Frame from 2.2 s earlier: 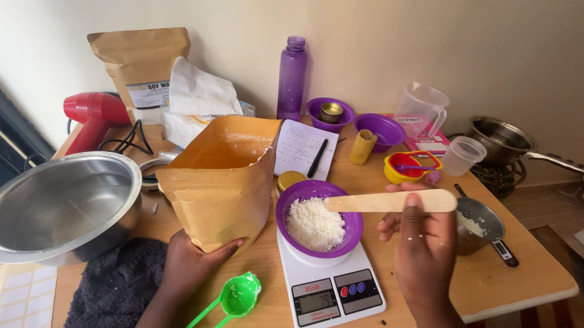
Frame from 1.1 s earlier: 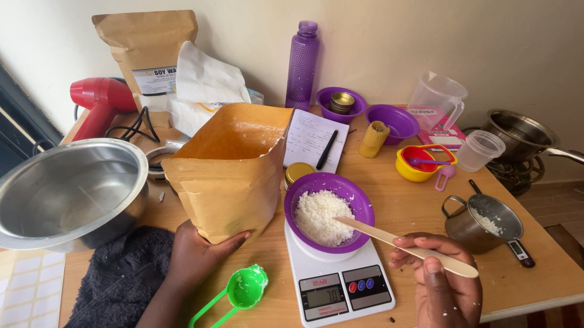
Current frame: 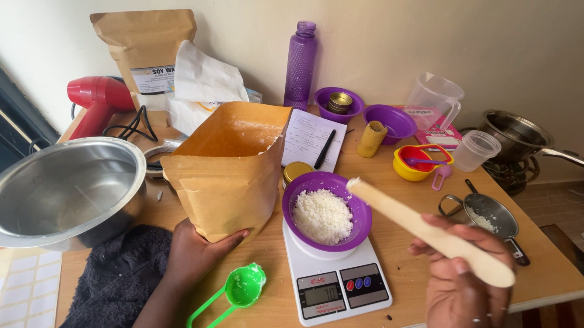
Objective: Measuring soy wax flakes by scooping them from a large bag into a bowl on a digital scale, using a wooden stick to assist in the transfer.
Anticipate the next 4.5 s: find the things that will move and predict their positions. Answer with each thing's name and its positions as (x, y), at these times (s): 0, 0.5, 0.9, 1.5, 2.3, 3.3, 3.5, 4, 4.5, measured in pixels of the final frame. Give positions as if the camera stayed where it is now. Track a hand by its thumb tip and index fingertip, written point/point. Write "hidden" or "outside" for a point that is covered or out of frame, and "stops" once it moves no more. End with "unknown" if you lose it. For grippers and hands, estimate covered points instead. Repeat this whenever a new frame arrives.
wooden stick: (431, 232) (464, 147) (351, 163) (396, 181) (423, 184) (355, 108) (346, 109) (356, 133) (349, 184)
right hand: (458, 262)/(462, 234) (574, 190)/(547, 142) (406, 182)/(388, 150) (458, 199)/(437, 164) (500, 201)/(469, 167) (413, 78)/(386, 87) (415, 78)/(381, 67) (417, 119)/(398, 117) (405, 207)/(396, 192)

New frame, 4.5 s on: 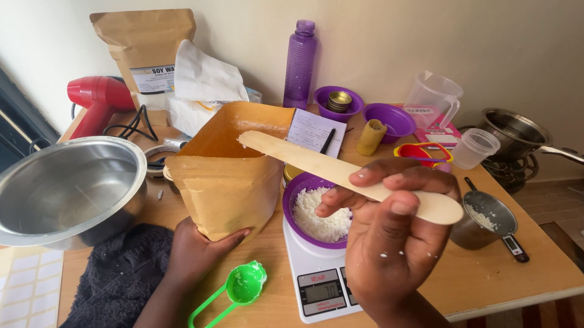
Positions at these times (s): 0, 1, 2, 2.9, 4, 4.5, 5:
wooden stick: (350, 177) (412, 203) (356, 38) (250, 47) (233, 44) (259, 40) (324, 132)
right hand: (406, 199)/(397, 184) (498, 240)/(470, 216) outside/(369, 5) (215, 0)/(244, 50) (196, 37)/(222, 34) (223, 26)/(260, 33) (345, 114)/(348, 122)

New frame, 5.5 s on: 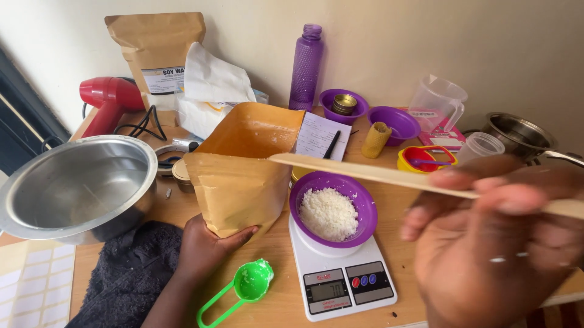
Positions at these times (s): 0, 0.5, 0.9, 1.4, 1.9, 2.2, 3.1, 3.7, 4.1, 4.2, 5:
wooden stick: (438, 185) (436, 178) (377, 181) (444, 210) (425, 215) (416, 229) (404, 228) (403, 226) (402, 229) stops
open brown paper bag: (242, 171) (241, 170) (236, 170) (234, 171) (233, 171) (225, 168) (215, 158) (218, 157) (223, 167) stops
green plastic scoop: (250, 284) (250, 284) (250, 284) (250, 284) (250, 284) (250, 284) (250, 284) (250, 284) (250, 284) (250, 284) (209, 100)
left hand: (256, 231)/(246, 216) (257, 231)/(246, 216) (256, 231)/(243, 214) (255, 230)/(239, 215) (254, 230)/(239, 215) (250, 226)/(233, 213) (243, 214)/(219, 208) (244, 218)/(210, 201) (203, 254)/(165, 226) (193, 291)/(207, 259) (189, 147)/(184, 109)
right hand: (512, 193)/(500, 196) (530, 193)/(502, 184) (418, 220)/(381, 196) (509, 251)/(481, 220) (480, 228)/(454, 215) (451, 237)/(441, 228) (439, 240)/(430, 233) stops

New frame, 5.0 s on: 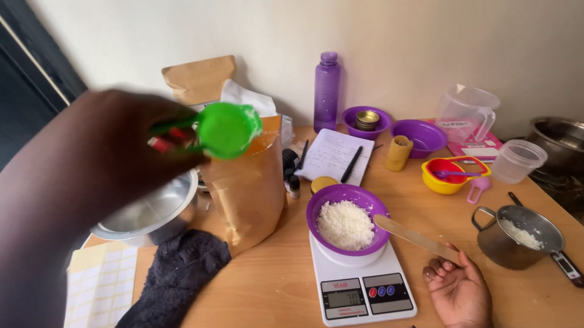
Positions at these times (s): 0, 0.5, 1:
green plastic scoop: (222, 130) (239, 147) hidden
left hand: (206, 165)/(205, 138) (196, 125)/(241, 114) (238, 189)/(185, 136)

